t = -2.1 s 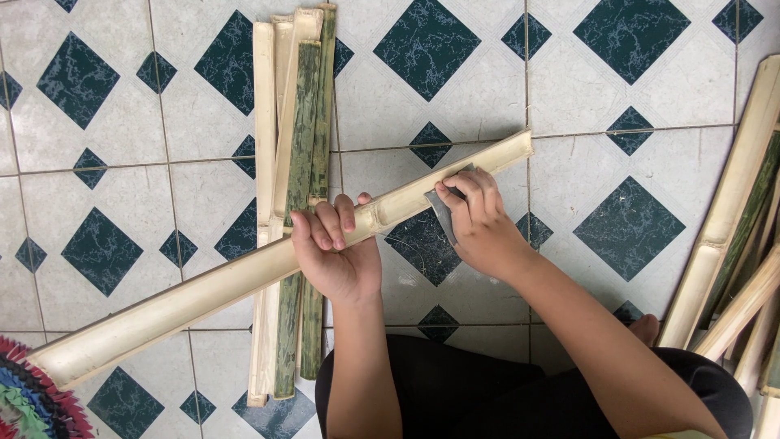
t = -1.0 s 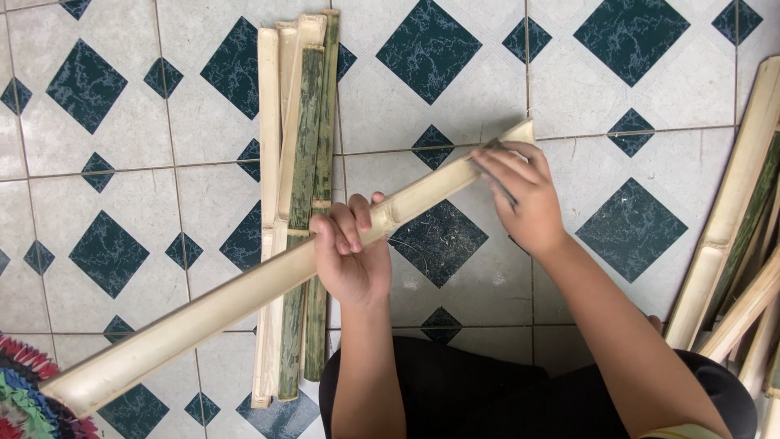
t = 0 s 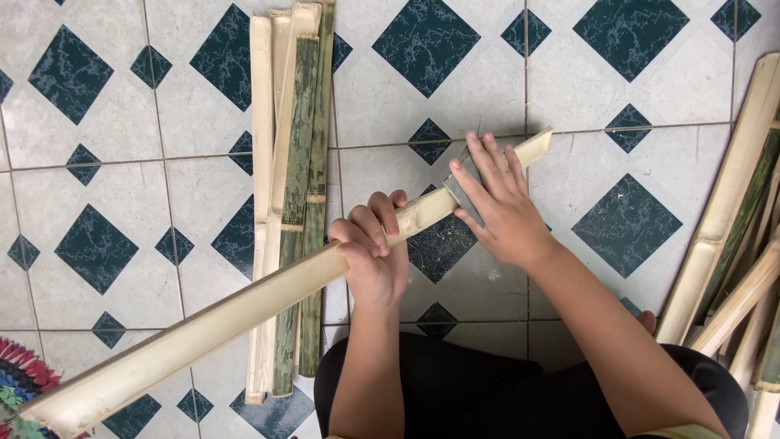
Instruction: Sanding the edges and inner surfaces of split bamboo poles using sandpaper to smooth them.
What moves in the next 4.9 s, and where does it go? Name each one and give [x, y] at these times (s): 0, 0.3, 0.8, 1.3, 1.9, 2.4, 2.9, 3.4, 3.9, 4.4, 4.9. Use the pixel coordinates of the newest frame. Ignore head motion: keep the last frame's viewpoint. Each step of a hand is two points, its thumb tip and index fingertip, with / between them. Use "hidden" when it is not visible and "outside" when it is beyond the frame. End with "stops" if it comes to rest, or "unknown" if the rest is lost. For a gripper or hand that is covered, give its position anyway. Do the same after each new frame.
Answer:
long pale split bamboo pole: [300, 279] [299, 279] [297, 279] [287, 272] [289, 268] [289, 265] [283, 266] [288, 264] stops
gray piece of sandpaper: [464, 187] [463, 191] [446, 207] [470, 182] [486, 175] [466, 190] [458, 192] stops
left hand: [336, 256]/[373, 259] [334, 255]/[371, 260] [332, 247]/[368, 260] [323, 235]/[353, 249] [343, 217]/[351, 244] [349, 216]/[353, 243] [341, 220]/[346, 246] stops
right hand: [454, 209]/[447, 162] [453, 215]/[438, 176] [437, 230]/[417, 200] [455, 192]/[446, 146] [466, 177]/[451, 148] [484, 198]/[437, 165] [487, 202]/[440, 166] stops

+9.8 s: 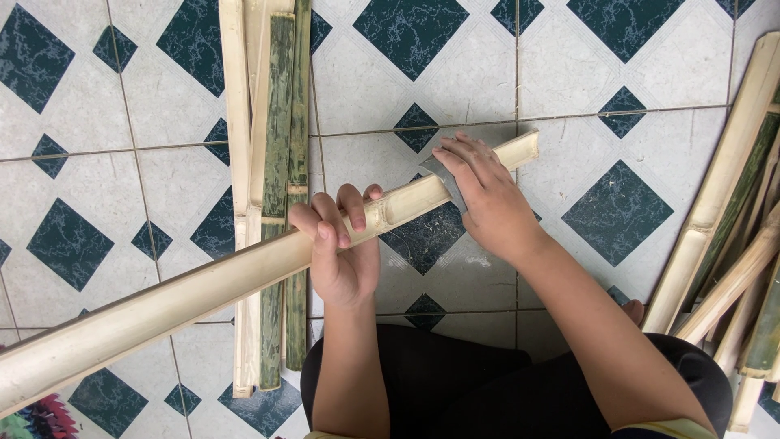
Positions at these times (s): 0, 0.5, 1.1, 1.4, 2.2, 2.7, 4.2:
long pale split bamboo pole: [268, 262] [269, 263] [269, 261] [270, 267] [253, 269] [274, 295] [294, 272]
gray piece of sandpaper: [445, 178] [445, 178] [444, 177] [443, 182] [415, 205] [444, 178] [457, 218]
left hand: [320, 222]/[327, 247] [319, 231]/[330, 248] [317, 227]/[327, 248] [339, 232]/[332, 255] [298, 211]/[297, 244] [346, 230]/[323, 265] [371, 230]/[355, 264]
right hand: [475, 188]/[431, 148] [475, 190]/[432, 147] [474, 189]/[432, 146] [466, 194]/[426, 153] [425, 209]/[407, 159] [439, 188]/[430, 134] [449, 239]/[442, 186]

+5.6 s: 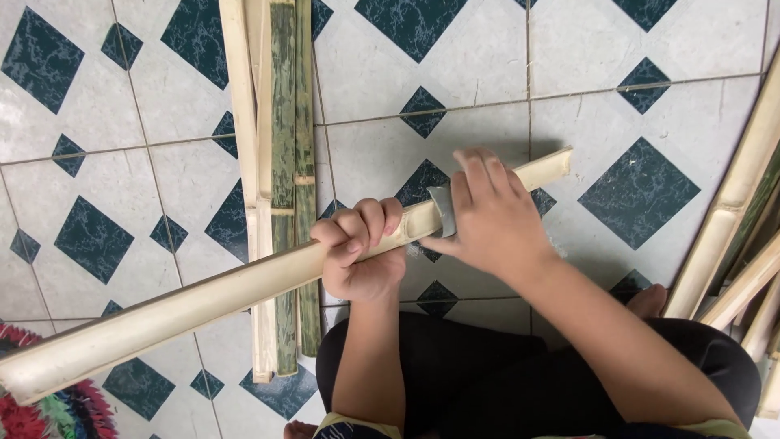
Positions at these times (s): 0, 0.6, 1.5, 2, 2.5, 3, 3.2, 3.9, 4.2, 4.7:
long pale split bamboo pole: [290, 270] [290, 270] [299, 271] [301, 262] [308, 267] [323, 269] [321, 271] [314, 289] [313, 295] [297, 280]
gray piece of sandpaper: [444, 210] [447, 215] [444, 216] [491, 183] [459, 199] [474, 188] [520, 153] [510, 163] [509, 172] [502, 170]
left hand: [361, 248]/[336, 257] [366, 248]/[339, 254] [367, 246]/[346, 257] [367, 216]/[359, 246] [393, 204]/[375, 246] [418, 207]/[388, 251] [419, 209]/[389, 254] [429, 224]/[393, 264] [423, 234]/[385, 273] [408, 228]/[374, 263]
right hand: [424, 231]/[456, 178] [448, 214]/[447, 191] [450, 208]/[447, 187] [484, 191]/[482, 158] [464, 210]/[455, 163] [479, 198]/[473, 153] [509, 188]/[509, 133] [489, 192]/[499, 138] [485, 196]/[488, 154] [477, 187]/[481, 152]

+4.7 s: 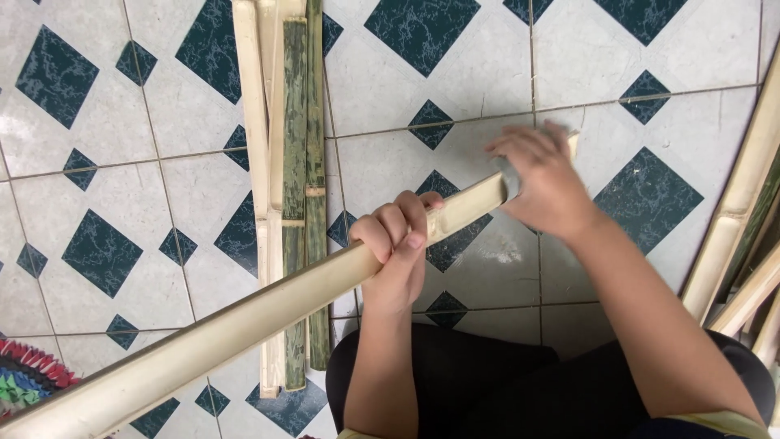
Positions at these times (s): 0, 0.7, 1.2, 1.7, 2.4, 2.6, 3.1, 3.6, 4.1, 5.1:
long pale split bamboo pole: [314, 287] [307, 286] [309, 291] [304, 289] [315, 300] [312, 298] [328, 300] [318, 295] [329, 295] [318, 295]
gray piece of sandpaper: [508, 178] [516, 162] [498, 179] [506, 170] [493, 183] [486, 186] [510, 166] [507, 164] [487, 181] [483, 187]
left hand: [423, 233]/[389, 269] [411, 234]/[378, 263] [412, 246]/[378, 271] [409, 247]/[375, 272] [414, 249]/[386, 277] [413, 250]/[384, 277] [424, 250]/[393, 277] [419, 244]/[389, 272] [425, 245]/[393, 274] [414, 242]/[381, 273]
right hand: [485, 196]/[487, 160] [488, 185]/[498, 147] [483, 201]/[483, 160] [477, 198]/[489, 155] [471, 196]/[476, 158] [471, 195]/[473, 161] [489, 183]/[491, 146] [489, 185]/[489, 145] [485, 187]/[469, 154] [474, 198]/[479, 158]

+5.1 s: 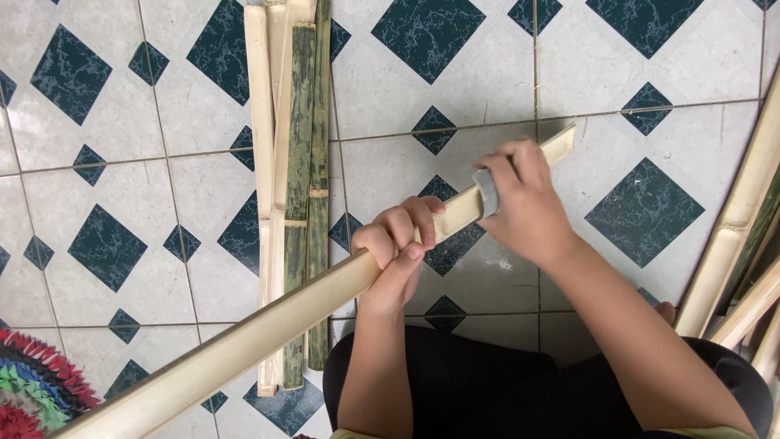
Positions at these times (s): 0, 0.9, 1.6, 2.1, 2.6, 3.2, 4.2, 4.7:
long pale split bamboo pole: [323, 294] [321, 297] [321, 295] [308, 289] [307, 290] [304, 290] [299, 285] [296, 283]
gray piece of sandpaper: [486, 193] [508, 179] [491, 193] [516, 167] [485, 196] [504, 177] [494, 182] [486, 190]
left hand: [418, 244]/[385, 274] [418, 246]/[385, 276] [415, 251]/[378, 279] [406, 245]/[372, 272] [404, 246]/[371, 272] [398, 247]/[368, 270] [389, 246]/[362, 267] [386, 246]/[360, 267]
right hand: [478, 203]/[483, 165] [487, 185]/[491, 161] [490, 198]/[477, 164] [503, 189]/[500, 146] [483, 209]/[475, 166] [492, 203]/[493, 153] [490, 203]/[483, 157] [485, 211]/[479, 160]

